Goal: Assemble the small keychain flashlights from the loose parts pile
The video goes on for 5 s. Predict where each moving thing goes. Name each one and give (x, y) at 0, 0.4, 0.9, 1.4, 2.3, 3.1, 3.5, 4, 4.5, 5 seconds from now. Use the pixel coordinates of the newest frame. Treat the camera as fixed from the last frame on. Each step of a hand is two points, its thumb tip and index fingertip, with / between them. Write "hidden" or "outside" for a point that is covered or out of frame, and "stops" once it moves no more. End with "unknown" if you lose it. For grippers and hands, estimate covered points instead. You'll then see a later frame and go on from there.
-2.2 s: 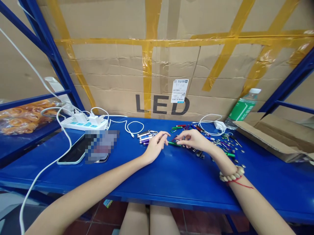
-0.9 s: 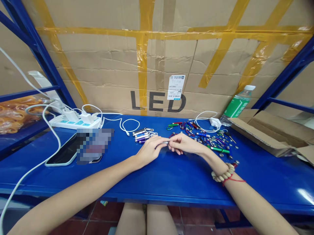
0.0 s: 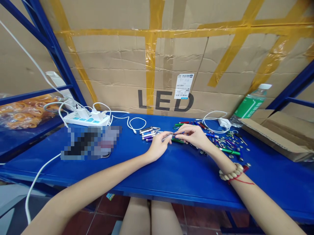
silver flashlight barrel: (167, 136) (168, 137) (170, 141) (170, 139) (170, 133) (171, 142) stops
small flashlight end cap: (174, 134) (175, 135) (176, 140) (176, 138) (175, 132) (176, 141) stops
left hand: (172, 135)/(175, 139) (174, 137)/(176, 141) (175, 141)/(175, 142) (173, 140)/(175, 138) (170, 134)/(175, 136) (173, 142)/(174, 145) (173, 142)/(176, 143) stops
right hand: (176, 137)/(174, 135) (176, 138)/(175, 136) (175, 141)/(177, 142) (174, 139)/(176, 141) (177, 135)/(174, 133) (174, 145)/(178, 144) stops

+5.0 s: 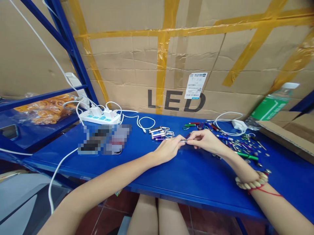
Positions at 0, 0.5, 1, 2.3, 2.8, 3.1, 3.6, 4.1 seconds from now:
silver flashlight barrel: (182, 141) (180, 140) (180, 137) (179, 137) stops
small flashlight end cap: (186, 141) (185, 140) (185, 136) (194, 125) hidden hidden hidden hidden
left hand: (184, 143)/(186, 143) (183, 142)/(187, 139) (183, 137)/(186, 141) (185, 137)/(186, 133) (187, 135)/(188, 135) (186, 135)/(187, 134) (184, 134)/(186, 134) (183, 134)/(186, 135)
right hand: (186, 143)/(188, 144) (183, 142)/(186, 145) (188, 138)/(186, 137) (195, 125)/(193, 127) (222, 125)/(221, 125) (231, 134)/(226, 130) (219, 134)/(220, 134) (207, 133)/(205, 131)

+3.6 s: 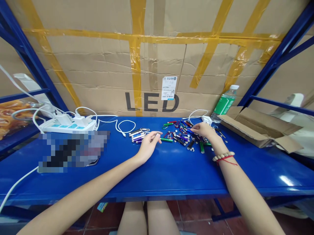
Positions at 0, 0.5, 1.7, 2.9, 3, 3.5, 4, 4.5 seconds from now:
small flashlight end cap: hidden (182, 129) (180, 121) (164, 140) (164, 140) (163, 137) (164, 135) (165, 139)
left hand: (160, 134)/(163, 134) (160, 134)/(163, 134) (157, 132)/(160, 131) (162, 141)/(165, 140) (161, 141)/(165, 141) (160, 139)/(165, 137) (165, 137)/(164, 141) (163, 140)/(163, 142)
right hand: (191, 130)/(192, 130) (182, 130)/(181, 128) (179, 122)/(178, 121) (163, 143)/(164, 142) (162, 143)/(165, 143) (161, 139)/(165, 142) (166, 137)/(164, 135) (163, 139)/(165, 140)

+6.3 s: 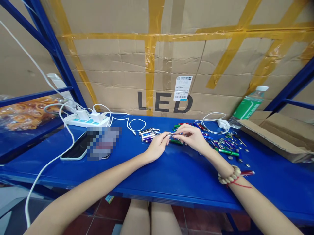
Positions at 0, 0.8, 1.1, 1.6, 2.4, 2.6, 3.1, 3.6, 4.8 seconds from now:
small flashlight end cap: (173, 134) (174, 141) (174, 141) (174, 140) (172, 139) (173, 137) (173, 138) (175, 139) (172, 137)
left hand: (170, 136)/(173, 139) (172, 142)/(174, 147) (171, 142)/(173, 145) (172, 143)/(173, 141) (171, 142)/(174, 138) (172, 142)/(175, 138) (172, 140)/(175, 139) (172, 140)/(173, 147) (169, 139)/(173, 136)
right hand: (174, 137)/(173, 135) (173, 141)/(174, 142) (173, 142)/(175, 143) (172, 139)/(174, 141) (172, 137)/(175, 139) (172, 138)/(175, 139) (172, 139)/(176, 140) (176, 141)/(175, 139) (170, 139)/(170, 140)

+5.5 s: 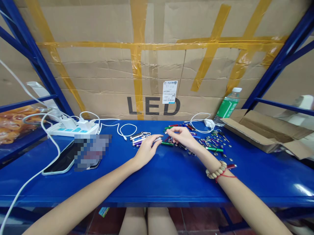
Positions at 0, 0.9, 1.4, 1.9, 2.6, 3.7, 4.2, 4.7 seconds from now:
small flashlight end cap with clip: hidden hidden hidden hidden (170, 138) (162, 137) (162, 137) (164, 143)
left hand: (161, 140)/(163, 136) (160, 137)/(163, 138) (160, 137)/(163, 138) (160, 137)/(162, 138) (159, 137)/(161, 138) (160, 139)/(163, 142) (161, 140)/(162, 141) (161, 144)/(161, 147)
right hand: (166, 130)/(167, 135) (204, 128)/(198, 125) (192, 131)/(191, 131) (183, 139)/(183, 135) (173, 137)/(170, 136) (163, 137)/(162, 135) (162, 137)/(162, 138) (162, 144)/(165, 145)

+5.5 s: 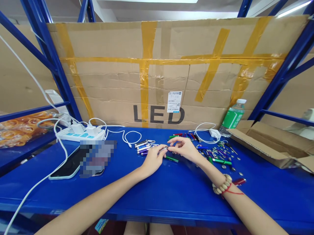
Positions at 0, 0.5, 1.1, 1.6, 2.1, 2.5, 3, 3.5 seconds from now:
left hand: (167, 149)/(170, 152) (168, 155)/(170, 158) (165, 153)/(166, 154) (165, 151)/(166, 152) (167, 152)/(168, 150) (166, 150)/(168, 151) (166, 148)/(166, 152) (166, 150)/(165, 153)
right hand: (167, 149)/(167, 145) (169, 155)/(170, 155) (166, 152)/(171, 154) (165, 151)/(170, 154) (166, 151)/(170, 153) (164, 151)/(170, 153) (168, 149)/(166, 146) (167, 150)/(165, 147)

